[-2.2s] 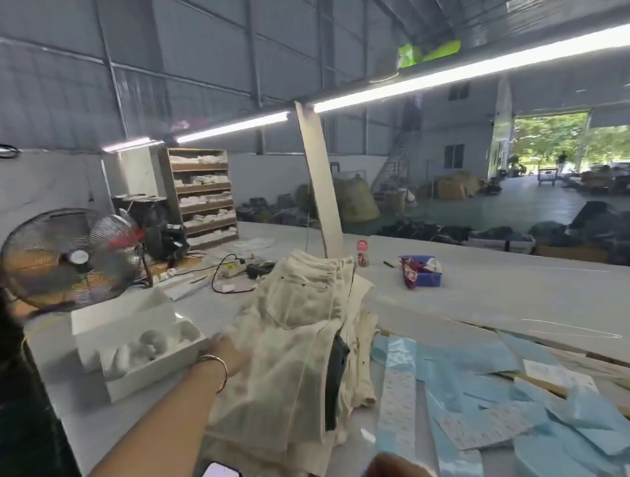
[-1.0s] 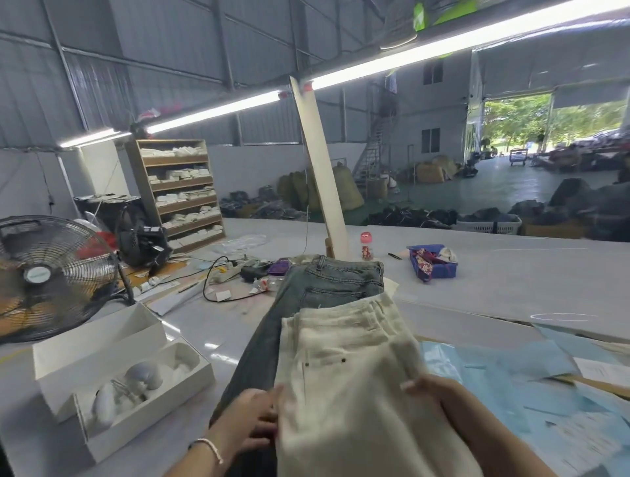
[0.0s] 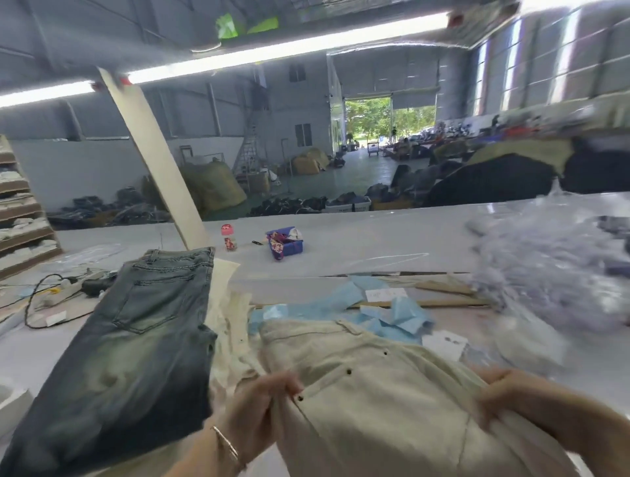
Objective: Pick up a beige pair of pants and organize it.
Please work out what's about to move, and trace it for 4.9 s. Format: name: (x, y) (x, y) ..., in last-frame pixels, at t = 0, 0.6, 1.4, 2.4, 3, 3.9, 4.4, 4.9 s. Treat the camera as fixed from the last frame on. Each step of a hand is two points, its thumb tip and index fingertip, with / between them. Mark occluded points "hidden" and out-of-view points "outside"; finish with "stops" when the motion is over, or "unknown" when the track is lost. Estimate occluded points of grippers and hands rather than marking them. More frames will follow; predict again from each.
beige pants: (404, 418) outside outside outside outside outside outside outside
left hand: (304, 409)/(325, 387) outside/(499, 457) outside outside outside outside outside outside
right hand: (498, 442)/(443, 408) outside/(616, 346) outside outside outside outside/(403, 461) outside outside

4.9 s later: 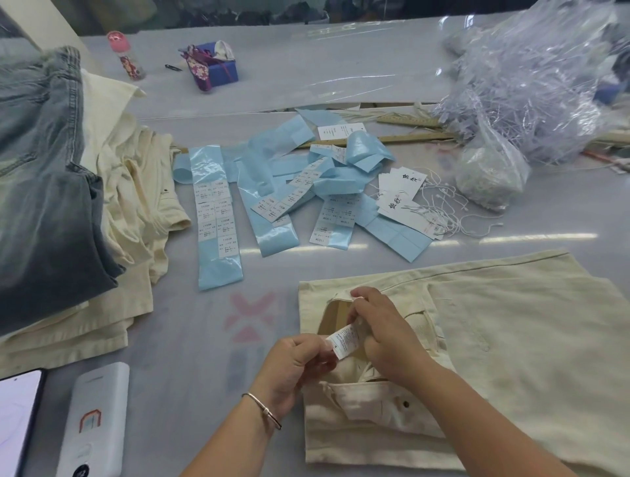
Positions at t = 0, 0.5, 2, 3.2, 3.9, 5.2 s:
beige pants: (468, 364) (455, 329) stops
blue sticker backing strip: (266, 209) (262, 202) (266, 229) (268, 226) (258, 220) (258, 220)
small white size sticker: hidden (281, 217) (287, 253) (286, 254) (346, 232) (351, 199)
white paper hang tag: (396, 194) (396, 194) (396, 194) (396, 194) (396, 194) (412, 163)
left hand: (335, 349)/(339, 351) (279, 232)/(269, 233) (274, 237)/(281, 239) (271, 230)/(273, 238) (337, 212)/(332, 208) (353, 208)/(350, 195)
right hand: (367, 326)/(348, 318) (330, 326)/(332, 310) (288, 242)/(282, 224) (281, 239)/(281, 234) (358, 226)/(352, 211) (427, 141)/(425, 145)

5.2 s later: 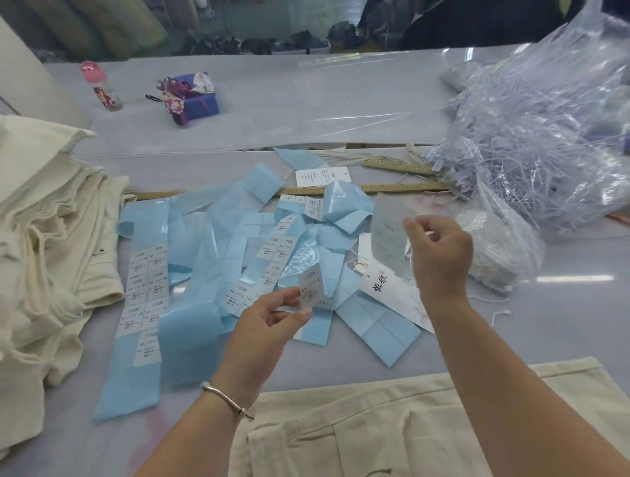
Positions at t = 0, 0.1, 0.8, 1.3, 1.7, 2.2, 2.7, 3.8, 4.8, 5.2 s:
small white size sticker: (311, 285) (310, 281) (182, 320) (144, 368) (176, 386) (157, 378) (155, 378) outside (377, 440) (387, 374)
white paper hang tag: (392, 239) (399, 231) (292, 425) (311, 476) outside outside outside outside (376, 470) (390, 375)
white tag string: hidden hidden hidden hidden hidden hidden hidden hidden (504, 365) (492, 315)
left hand: (307, 309)/(304, 291) (306, 310)/(303, 288) (268, 414)/(194, 320) (251, 466)/(155, 366) outside/(197, 365) outside/(183, 371) (208, 475)/(166, 384) outside (385, 453)/(386, 435) (400, 352)/(395, 352)
right hand: (408, 219)/(406, 224) (422, 217)/(418, 221) (396, 349)/(302, 353) (333, 427)/(328, 465) outside outside outside outside/(284, 418) (389, 380)/(386, 361) (507, 323)/(513, 318)

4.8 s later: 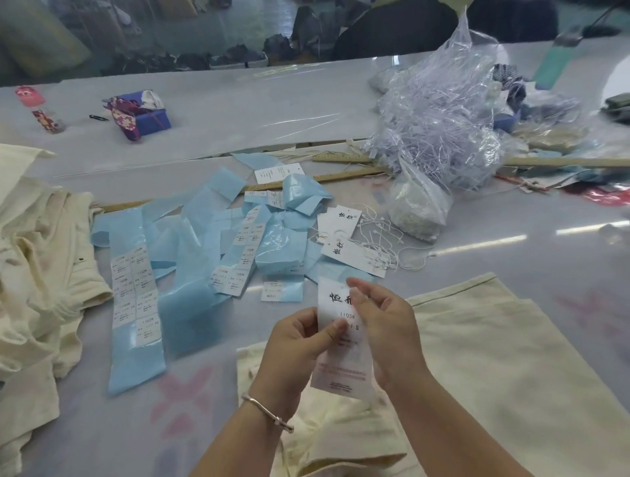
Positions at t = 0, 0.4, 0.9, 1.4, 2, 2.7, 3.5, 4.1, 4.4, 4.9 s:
beige pants: (438, 384) (438, 384) (438, 384) (438, 384) (438, 384) (438, 384) (438, 384) (429, 419) (438, 412) (426, 408)
small white size sticker: (345, 327) (348, 294) (345, 293) (343, 294) (330, 290) (309, 379) hidden hidden hidden hidden
white paper hang tag: (345, 337) (349, 289) (346, 289) (345, 290) (330, 286) (305, 379) outside (508, 399) (457, 298) (416, 378)
white tag string: (415, 263) (421, 254) (412, 258) (414, 258) (413, 248) (322, 305) (371, 407) (479, 302) (388, 364) (364, 380)
left hand: (348, 323)/(349, 321) (354, 274)/(352, 281) (350, 275)/(350, 278) (350, 274)/(348, 278) (343, 284)/(326, 268) (309, 324)/(322, 312) (352, 364)/(352, 374) (381, 469)/(378, 391) (302, 392)/(309, 400) (286, 385)/(284, 355)
right hand: (348, 292)/(345, 280) (433, 259)/(436, 255) (420, 237)/(427, 244) (427, 241)/(437, 250) (412, 236)/(418, 235) (324, 307)/(329, 295) (380, 364)/(371, 321) (469, 276)/(466, 274) (363, 356)/(363, 356) (297, 392)/(296, 394)

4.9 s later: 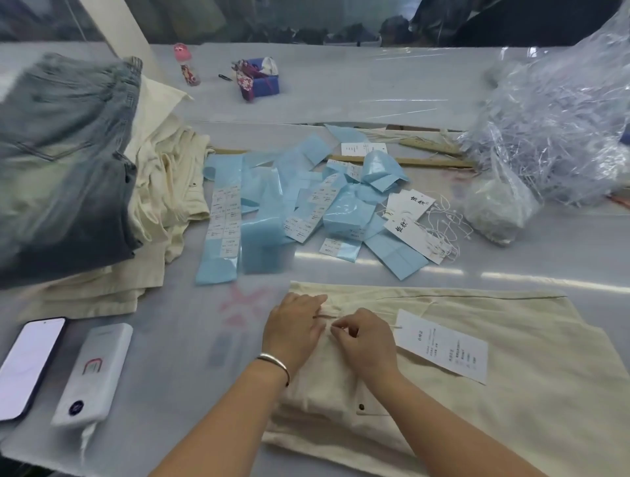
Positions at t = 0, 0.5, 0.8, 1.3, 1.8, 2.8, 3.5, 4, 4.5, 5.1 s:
beige pants: (443, 384) (438, 377) (424, 373) (425, 361) stops
white paper hang tag: (441, 346) (432, 340) (429, 338) (400, 329) (400, 329) (371, 323) (367, 325) (362, 332) stops
white tag string: (392, 328) (330, 305) (375, 319) (353, 314) (349, 316) (342, 300) stops
left hand: (323, 316)/(328, 294) (322, 296)/(328, 299) (329, 302)/(324, 304) (326, 283)/(326, 287) (350, 285)/(353, 287) (347, 281)/(347, 291) (345, 283)/(345, 296) (347, 279)/(346, 293) stops
right hand: (331, 325)/(329, 326) (336, 306)/(331, 304) (331, 308)/(327, 305) (414, 294)/(430, 305) (417, 297)/(409, 293) (352, 285)/(347, 279) (357, 289)/(356, 282) (352, 281)/(350, 276) (351, 282)/(349, 279) (348, 283)/(346, 281)

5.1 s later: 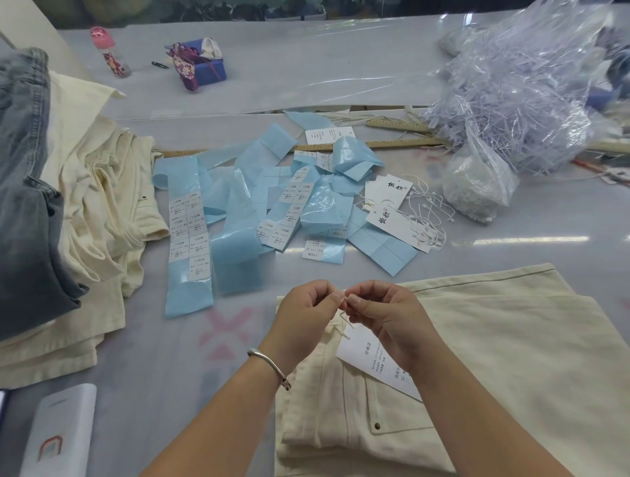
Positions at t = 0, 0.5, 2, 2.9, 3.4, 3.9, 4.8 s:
beige pants: (448, 379) (448, 379) (499, 420) outside outside outside outside
white paper hang tag: (377, 361) (368, 354) (391, 380) outside outside hidden hidden
white tag string: (344, 319) (342, 317) hidden hidden outside hidden hidden
left hand: (340, 292)/(344, 310) (341, 291)/(347, 306) (412, 364)/(381, 339) outside outside outside outside
right hand: (348, 301)/(343, 298) (350, 297)/(346, 290) (485, 395)/(481, 400) outside outside outside outside

